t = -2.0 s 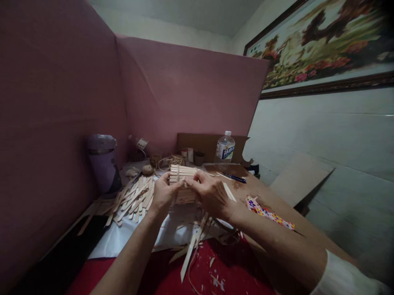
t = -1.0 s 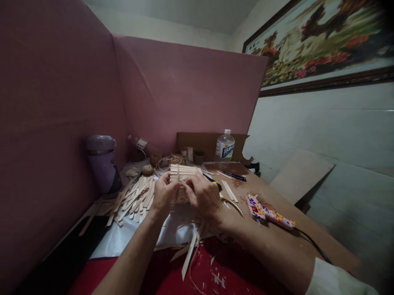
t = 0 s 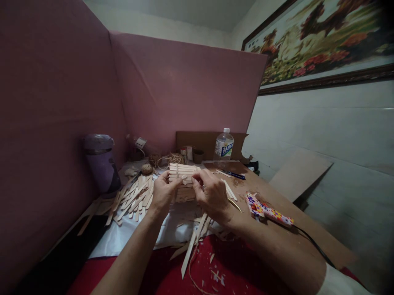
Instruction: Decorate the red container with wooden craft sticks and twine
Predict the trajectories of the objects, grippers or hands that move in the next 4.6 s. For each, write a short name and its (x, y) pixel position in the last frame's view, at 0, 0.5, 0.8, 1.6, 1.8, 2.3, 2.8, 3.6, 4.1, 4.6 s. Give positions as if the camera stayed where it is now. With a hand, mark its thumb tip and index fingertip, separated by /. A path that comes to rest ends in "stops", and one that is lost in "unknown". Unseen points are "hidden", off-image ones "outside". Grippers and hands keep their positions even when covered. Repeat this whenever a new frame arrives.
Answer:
floral-patterned hot glue gun: (263, 210) (263, 210) (263, 210) (263, 210) (259, 208) (261, 208) (244, 182) (204, 182) stops
right hand: (195, 179)/(192, 180) (188, 184)/(184, 181) (187, 184)/(185, 183) (204, 185)/(200, 183) (249, 190)/(247, 192) (263, 213)/(257, 206) (244, 192)/(250, 204) (199, 193)/(195, 188) stops

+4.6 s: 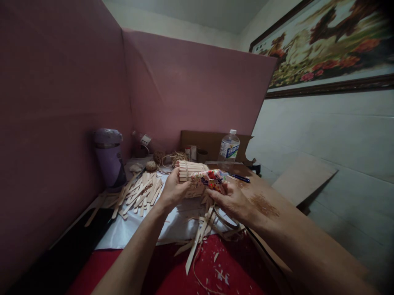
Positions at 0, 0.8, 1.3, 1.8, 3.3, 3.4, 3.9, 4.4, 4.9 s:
floral-patterned hot glue gun: (214, 179) (216, 179) (213, 178) (213, 178) (214, 179) (215, 179) (214, 179) (217, 179) (244, 165)
right hand: (207, 190)/(202, 186) (209, 189)/(204, 186) (206, 187)/(201, 184) (206, 187)/(201, 184) (209, 189)/(203, 181) (211, 188)/(204, 185) (210, 189)/(204, 185) (211, 187)/(206, 187) (239, 175)/(242, 186)

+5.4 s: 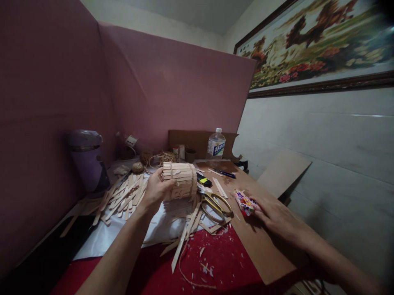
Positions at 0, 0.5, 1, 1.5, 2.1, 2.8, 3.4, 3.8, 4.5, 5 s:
floral-patterned hot glue gun: (246, 203) (254, 214) stops
right hand: (255, 207)/(247, 196) (199, 192)/(194, 192) (181, 185)/(181, 185) (179, 185)/(177, 188) (184, 178)/(186, 180) (186, 183)/(181, 183) (185, 183)/(181, 183) (188, 183)/(182, 181) (186, 183)/(182, 183) (185, 179)/(183, 181)

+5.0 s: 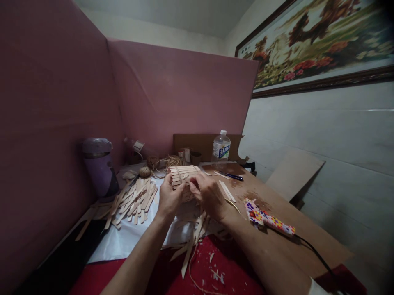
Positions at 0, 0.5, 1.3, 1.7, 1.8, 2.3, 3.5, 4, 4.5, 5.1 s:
right hand: (192, 182)/(190, 184) (189, 183)/(189, 186) (190, 183)/(188, 186) (191, 185)/(187, 186) (191, 186)/(186, 186) (190, 189)/(183, 183) (192, 193)/(185, 181) (192, 195)/(186, 182) (199, 187)/(193, 181) (196, 191)/(189, 184)

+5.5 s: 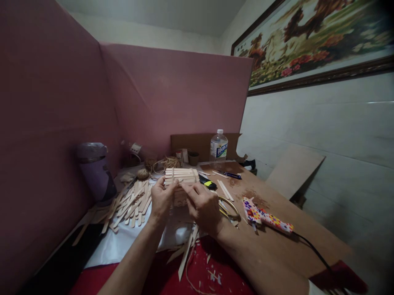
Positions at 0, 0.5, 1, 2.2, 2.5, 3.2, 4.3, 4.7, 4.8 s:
right hand: (188, 196)/(180, 182) (185, 198)/(179, 184) (184, 198)/(179, 184) (196, 183)/(192, 178) (194, 183)/(192, 186) (196, 180)/(190, 181) (193, 180)/(190, 182) (196, 165)/(194, 168) (199, 163)/(198, 166)

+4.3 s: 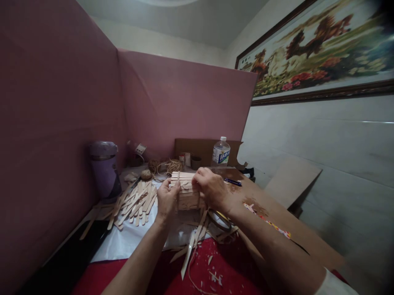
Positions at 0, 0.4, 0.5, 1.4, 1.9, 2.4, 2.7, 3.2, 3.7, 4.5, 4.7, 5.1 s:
craft-stick-covered container with twine: (187, 190) (187, 190) (187, 190) (179, 185) (177, 184) (179, 186) stops
left hand: (183, 180)/(180, 179) (182, 180)/(179, 178) (182, 180)/(178, 178) (171, 178)/(169, 177) (170, 176)/(167, 176) (176, 177)/(173, 175) (177, 177)/(172, 175) (176, 176)/(171, 175) (179, 179)/(172, 176) stops
right hand: (198, 183)/(195, 185) (203, 169)/(201, 172) (206, 167)/(206, 170) (229, 165)/(229, 171) (227, 163)/(228, 176) (195, 185)/(193, 186) (197, 185)/(194, 186) (194, 189)/(191, 189) (194, 190)/(193, 192) (195, 190)/(194, 192) (198, 190)/(195, 190) (195, 192)/(193, 195)

